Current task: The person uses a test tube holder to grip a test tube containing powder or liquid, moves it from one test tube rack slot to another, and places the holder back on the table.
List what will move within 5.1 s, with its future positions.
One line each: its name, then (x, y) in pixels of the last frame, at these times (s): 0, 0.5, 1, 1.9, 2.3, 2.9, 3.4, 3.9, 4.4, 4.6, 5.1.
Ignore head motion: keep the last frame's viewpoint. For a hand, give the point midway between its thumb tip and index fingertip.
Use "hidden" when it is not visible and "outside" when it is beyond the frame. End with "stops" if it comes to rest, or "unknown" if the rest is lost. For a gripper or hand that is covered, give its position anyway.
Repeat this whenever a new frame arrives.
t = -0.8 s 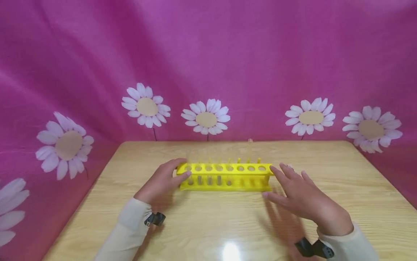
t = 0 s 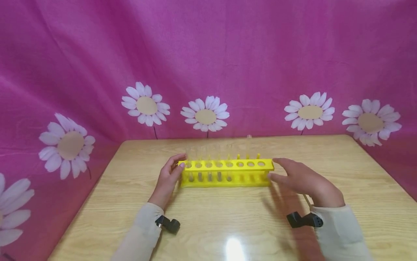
wooden test tube holder: (306, 199) (306, 199) (306, 199) (306, 199) (299, 177) (297, 175) (296, 173) (297, 174) (304, 167) (308, 163) (308, 146)
right hand: (269, 167) (278, 166) (288, 168) (298, 172) (299, 174) (297, 181) (299, 181) (301, 179) unknown

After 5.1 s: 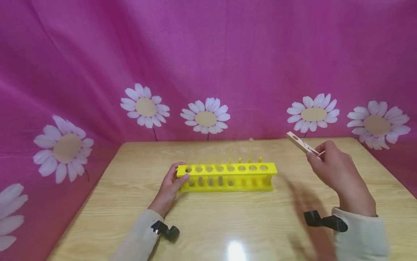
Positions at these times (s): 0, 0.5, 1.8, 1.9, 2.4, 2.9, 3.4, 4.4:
wooden test tube holder: (311, 151) (295, 147) (256, 155) (254, 155) (247, 155) (245, 157) (243, 162) (244, 169)
right hand: (308, 154) (294, 153) (258, 163) (257, 164) (250, 164) (250, 166) (249, 170) (250, 176)

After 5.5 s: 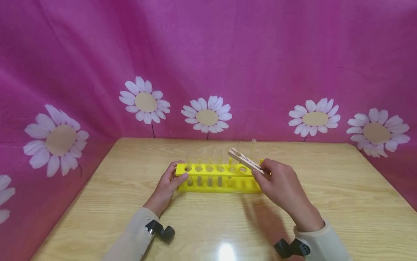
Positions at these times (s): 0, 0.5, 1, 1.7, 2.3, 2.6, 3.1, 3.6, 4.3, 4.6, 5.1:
wooden test tube holder: (251, 165) (254, 160) (261, 156) (270, 153) (272, 155) (270, 155) (264, 160) (262, 165) (259, 169) stops
glass test tube with gray powder: (235, 159) (238, 154) (243, 149) (252, 145) (255, 147) (253, 149) (249, 156) (246, 161) (243, 166) stops
right hand: (256, 172) (258, 169) (264, 165) (273, 161) (275, 162) (273, 163) (269, 169) (268, 173) (265, 176) stops

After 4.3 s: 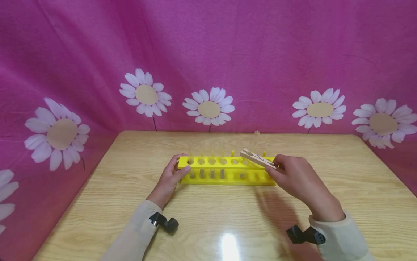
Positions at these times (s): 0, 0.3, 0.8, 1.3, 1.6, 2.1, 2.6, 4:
wooden test tube holder: (263, 162) (262, 162) (262, 162) (262, 161) (262, 161) (261, 161) (260, 159) (268, 146)
right hand: (268, 169) (267, 169) (267, 171) (267, 169) (267, 169) (266, 170) (267, 169) (271, 155)

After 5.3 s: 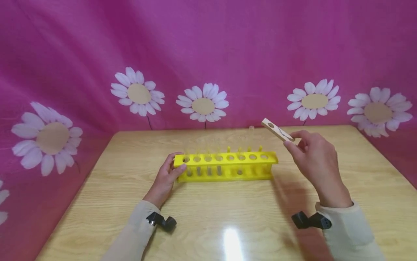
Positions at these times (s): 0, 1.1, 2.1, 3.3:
wooden test tube holder: (285, 136) (295, 160) (296, 173) (295, 174)
left hand: (189, 158) (189, 157) (190, 156) (183, 151)
right hand: (286, 139) (294, 167) (295, 179) (296, 177)

